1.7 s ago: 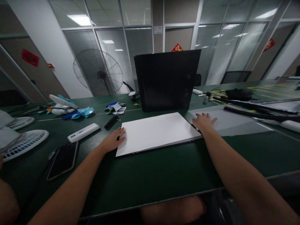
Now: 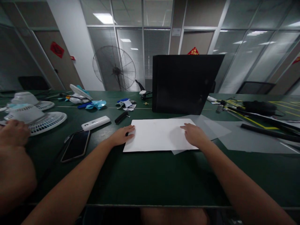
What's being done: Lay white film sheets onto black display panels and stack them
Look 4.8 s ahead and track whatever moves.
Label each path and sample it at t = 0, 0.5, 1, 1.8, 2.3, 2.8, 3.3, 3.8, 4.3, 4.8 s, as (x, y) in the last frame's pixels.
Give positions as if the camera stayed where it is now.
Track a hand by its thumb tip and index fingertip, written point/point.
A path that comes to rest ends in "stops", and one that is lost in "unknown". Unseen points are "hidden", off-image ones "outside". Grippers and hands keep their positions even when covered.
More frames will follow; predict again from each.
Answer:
translucent glossy film sheet: (195, 133) (178, 134) (166, 135) (163, 134) (163, 134) (163, 134) hidden hidden hidden hidden
translucent glossy film sheet: (252, 136) (252, 136) (252, 136) (245, 135) (225, 136) (187, 138) (172, 140) (173, 135) stops
right hand: (184, 132)/(179, 128) (168, 140)/(168, 133) (157, 146)/(157, 139) (212, 129)/(215, 130) unknown

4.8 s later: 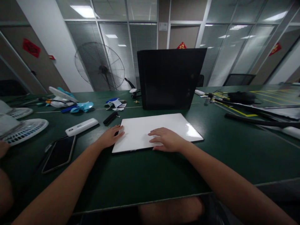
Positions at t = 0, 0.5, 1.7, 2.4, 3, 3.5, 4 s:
black display panel: (155, 133) (155, 132) (155, 126) (186, 147) (208, 145) (218, 124) (216, 124)
white film sheet: (155, 131) (154, 130) (155, 125) (186, 145) hidden hidden hidden
translucent glossy film sheet: (155, 131) (155, 130) (149, 126) (171, 149) hidden hidden hidden
left hand: (124, 133)/(123, 127) (120, 130)/(123, 126) (119, 137)/(126, 127) (128, 134)/(130, 125) (123, 131)/(125, 130) stops
right hand: (154, 150)/(149, 143) (151, 150)/(147, 149) (154, 141)/(150, 137) (187, 166)/(175, 160) (220, 132)/(217, 130) (225, 114)/(225, 108) (230, 112)/(227, 111)

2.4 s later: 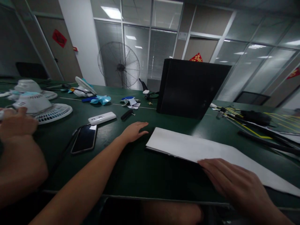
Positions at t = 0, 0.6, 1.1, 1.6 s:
black display panel: (209, 155) (226, 157) (236, 139) (234, 139)
left hand: (146, 132)/(148, 125) (142, 129)/(142, 128) stops
right hand: (214, 172)/(202, 165) (246, 148)/(241, 145) (250, 131)/(249, 126) (255, 131)/(251, 128)

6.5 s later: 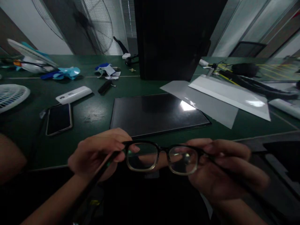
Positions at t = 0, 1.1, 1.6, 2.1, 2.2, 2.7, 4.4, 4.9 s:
black-framed eyeglasses: (163, 156) (76, 86) stops
grey translucent film sheet: (199, 101) (199, 101) (202, 98) (160, 107) (155, 110) (151, 102) stops
white film sheet: (227, 96) (227, 96) (227, 96) (227, 96) (227, 96) (227, 96) (225, 89) (234, 92)
right hand: (205, 159)/(213, 156) (202, 123)/(202, 116) (197, 111)/(195, 104) (177, 129)/(170, 123) (176, 131)/(169, 126) (199, 88)/(204, 85) (213, 86)/(213, 87) (222, 81)/(226, 81)

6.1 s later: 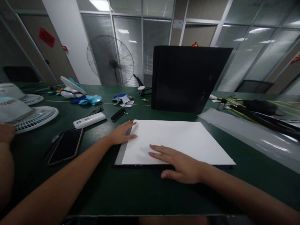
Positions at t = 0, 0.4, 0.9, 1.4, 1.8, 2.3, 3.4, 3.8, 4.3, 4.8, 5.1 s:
translucent glossy film sheet: (253, 136) (253, 136) (253, 137) (254, 138) (251, 139) (177, 142) (170, 145) (170, 145) (170, 145) (170, 145) hidden
translucent glossy film sheet: hidden hidden hidden hidden (276, 144) (276, 144) (276, 144) (281, 150) (278, 151) (199, 142) (178, 140)
left hand: (136, 135)/(136, 123) (136, 133)/(136, 128) (136, 135)/(135, 127) (137, 135)/(136, 127) (137, 136)/(135, 127) (135, 130)/(135, 122) (137, 136)/(137, 126) (137, 137)/(136, 126) (137, 137)/(136, 125) (137, 136)/(133, 123) (134, 129)/(134, 122)
right hand: (162, 173)/(151, 152) (192, 129)/(192, 130) (217, 126)/(222, 127) (219, 126)/(223, 126) (220, 120)/(223, 124) (159, 162)/(162, 146) (214, 127)/(221, 128) (216, 128)/(221, 129) (212, 127)/(218, 128) unknown

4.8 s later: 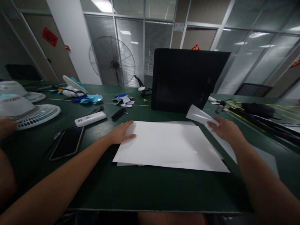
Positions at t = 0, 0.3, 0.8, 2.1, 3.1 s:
translucent glossy film sheet: (195, 141) (176, 139) (168, 144) (169, 141) (171, 142)
left hand: (136, 135)/(133, 122) (134, 129)/(134, 122) (136, 134)/(136, 124) (135, 131)/(129, 123) (139, 134)/(136, 125)

